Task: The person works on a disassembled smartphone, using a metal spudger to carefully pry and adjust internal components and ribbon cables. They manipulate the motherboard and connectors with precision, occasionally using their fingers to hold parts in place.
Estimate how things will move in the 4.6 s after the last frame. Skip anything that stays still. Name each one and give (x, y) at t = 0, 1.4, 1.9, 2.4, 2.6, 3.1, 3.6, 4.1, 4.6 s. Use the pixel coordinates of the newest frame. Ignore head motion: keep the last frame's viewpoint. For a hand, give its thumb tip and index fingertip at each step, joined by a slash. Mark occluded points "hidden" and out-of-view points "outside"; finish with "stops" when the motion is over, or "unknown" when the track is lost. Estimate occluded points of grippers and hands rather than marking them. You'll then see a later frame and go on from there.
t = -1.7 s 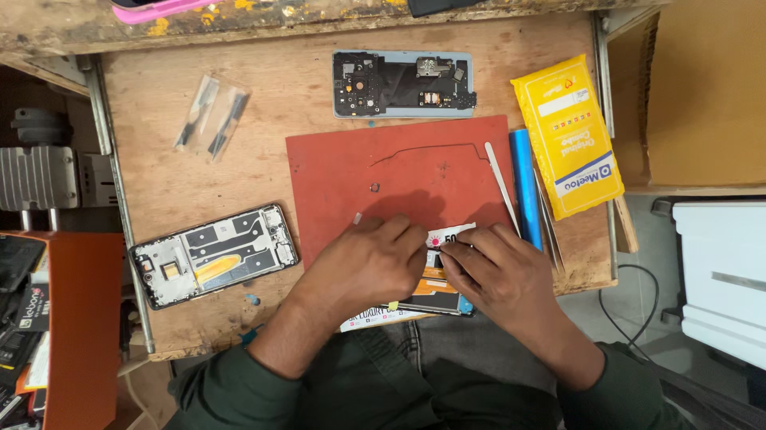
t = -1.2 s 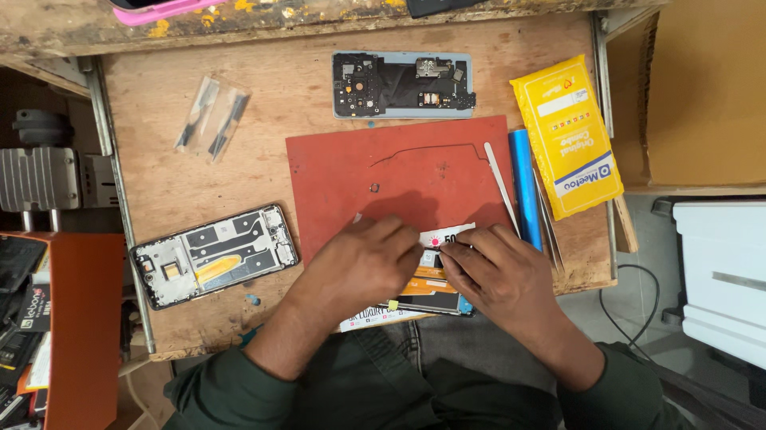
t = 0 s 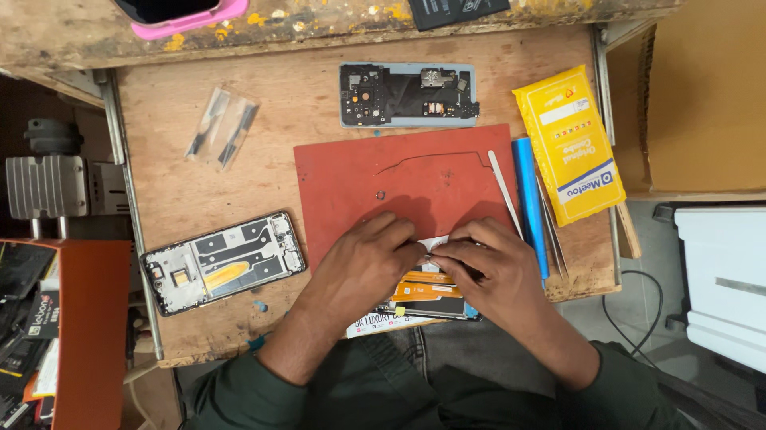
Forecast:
left hand: (407, 265)/(414, 258) (417, 269)/(423, 256) (454, 259)/(442, 255) (464, 255)/(443, 251) (465, 259)/(446, 253) (436, 262)/(451, 253) (425, 269)/(432, 254) (417, 274)/(430, 249) (415, 273)/(423, 258)
right hand: (439, 260)/(439, 248) (476, 290)/(485, 245) (473, 288)/(486, 246) (475, 286)/(488, 244) (476, 285)/(490, 243) (476, 285)/(488, 243) (477, 282)/(485, 244) (468, 267)/(458, 247) (458, 267)/(458, 250)

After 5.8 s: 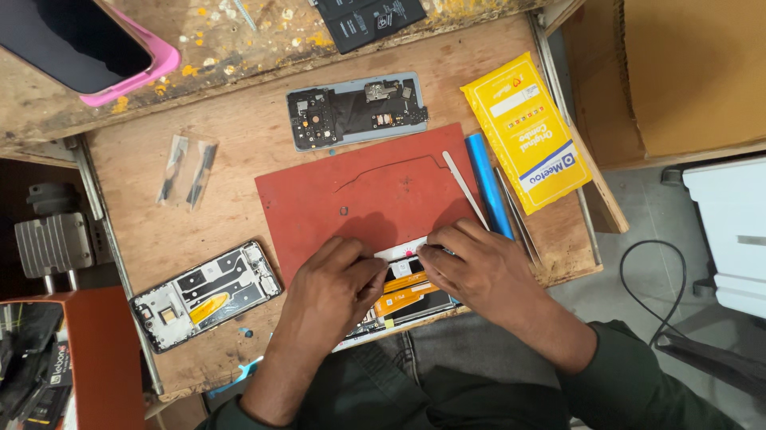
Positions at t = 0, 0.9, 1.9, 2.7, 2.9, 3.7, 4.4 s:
left hand: (381, 275)/(378, 268) (366, 274)/(371, 265) (388, 280)/(393, 259) (396, 272)/(395, 261) (396, 271)/(395, 260) (394, 268)/(395, 256) (376, 278)/(384, 259)

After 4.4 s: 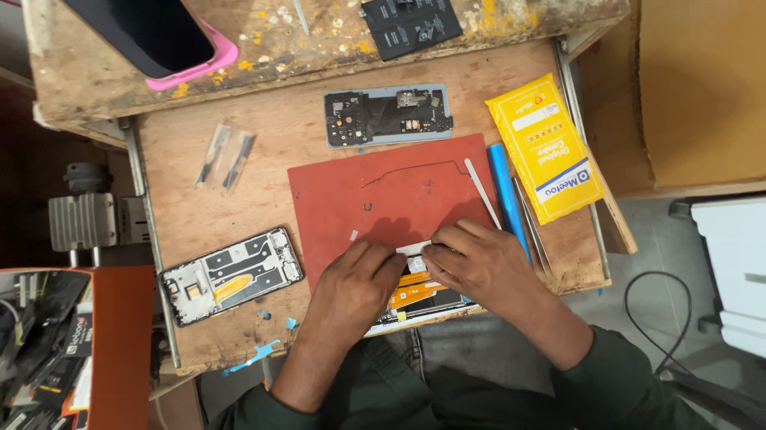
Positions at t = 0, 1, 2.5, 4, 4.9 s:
left hand: (390, 277)/(399, 259) (384, 269)/(389, 262) (388, 274)/(395, 264) (378, 271)/(390, 263) (371, 272)/(380, 261)
right hand: (428, 261)/(431, 254) (421, 267)/(428, 262) (418, 269)/(423, 261) (416, 270)/(416, 260) (395, 275)/(402, 269)

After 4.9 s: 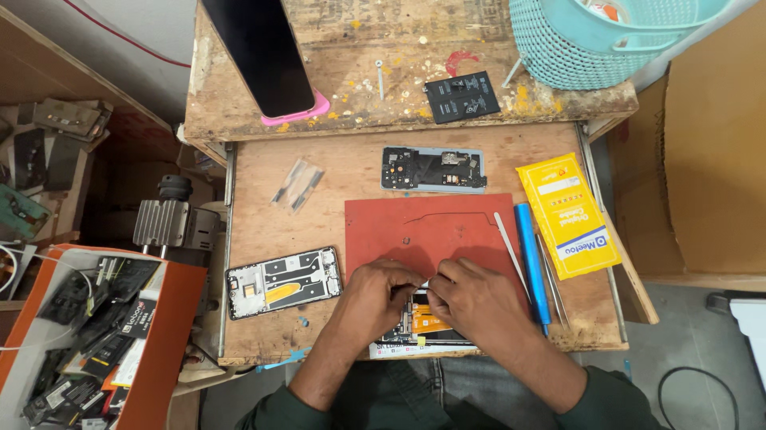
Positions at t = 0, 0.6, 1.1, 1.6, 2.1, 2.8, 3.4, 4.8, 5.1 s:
left hand: (410, 290)/(419, 281) (416, 294)/(419, 286) (414, 292)/(420, 285) (414, 293)/(422, 286) (427, 294)/(425, 289) (419, 298)/(426, 293) (426, 294)/(424, 293) (390, 260)/(391, 254) (386, 255)/(386, 247)
right hand: (430, 297)/(438, 292) (431, 298)/(439, 295) (453, 301)/(449, 289) (465, 302)/(466, 289) (467, 305)/(464, 288) (463, 298)/(465, 289) (469, 298)/(470, 286) (484, 284)/(484, 273) (503, 302)/(499, 284)

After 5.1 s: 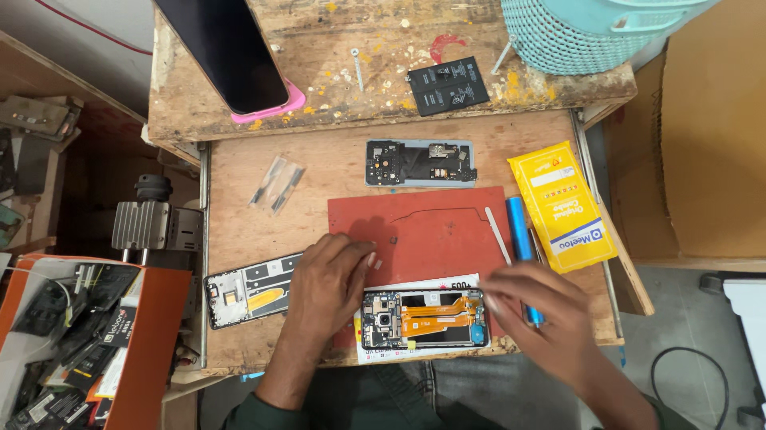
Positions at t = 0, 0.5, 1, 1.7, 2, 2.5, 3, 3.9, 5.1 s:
thin black antenna cable: (437, 209) (437, 209) (437, 209) (462, 216) (455, 276) hidden hidden hidden hidden
left hand: (370, 257)/(369, 249) (397, 215)/(393, 190) (447, 226)/(444, 208) (469, 216)/(466, 209) (440, 278)/(451, 269) (456, 286)/(466, 282) (461, 283)/(460, 280) (471, 356)/(469, 338) (462, 377)/(468, 361)
right hand: (491, 301)/(487, 283) (673, 424)/(632, 376) (626, 378)/(569, 348) (564, 333)/(530, 324) (548, 329)/(533, 315) (510, 335)/(509, 317) (513, 334)/(511, 317) (495, 317)/(495, 306) (502, 325)/(491, 303)

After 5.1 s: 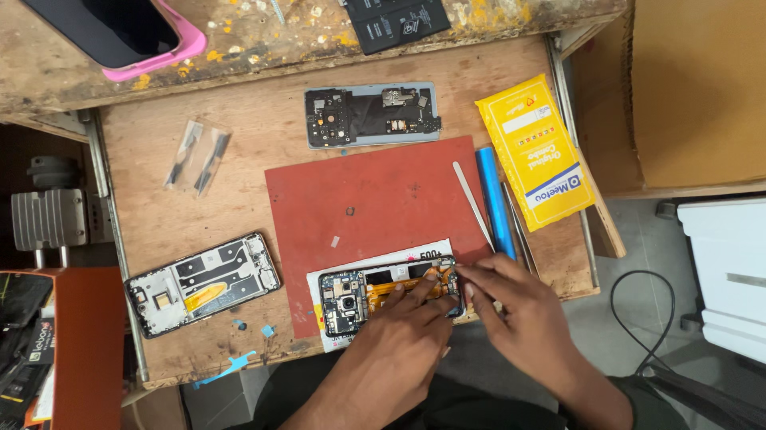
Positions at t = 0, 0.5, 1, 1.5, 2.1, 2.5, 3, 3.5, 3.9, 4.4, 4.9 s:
left hand: (436, 352)/(441, 334) (438, 344)/(436, 327) (437, 279)/(430, 276) (436, 269)/(432, 270) (439, 267)/(432, 269) (436, 264)/(431, 267) (434, 269)/(431, 273) (441, 268)/(431, 270) (441, 266)/(433, 268) (439, 266)/(428, 268) (442, 264)/(428, 263)
right hand: (474, 290)/(462, 268) (452, 317)/(446, 289) (451, 314)/(446, 285) (477, 305)/(474, 286) (467, 312)/(462, 291) (476, 307)/(471, 288) (478, 303)/(477, 288) (468, 313)/(462, 294) stops

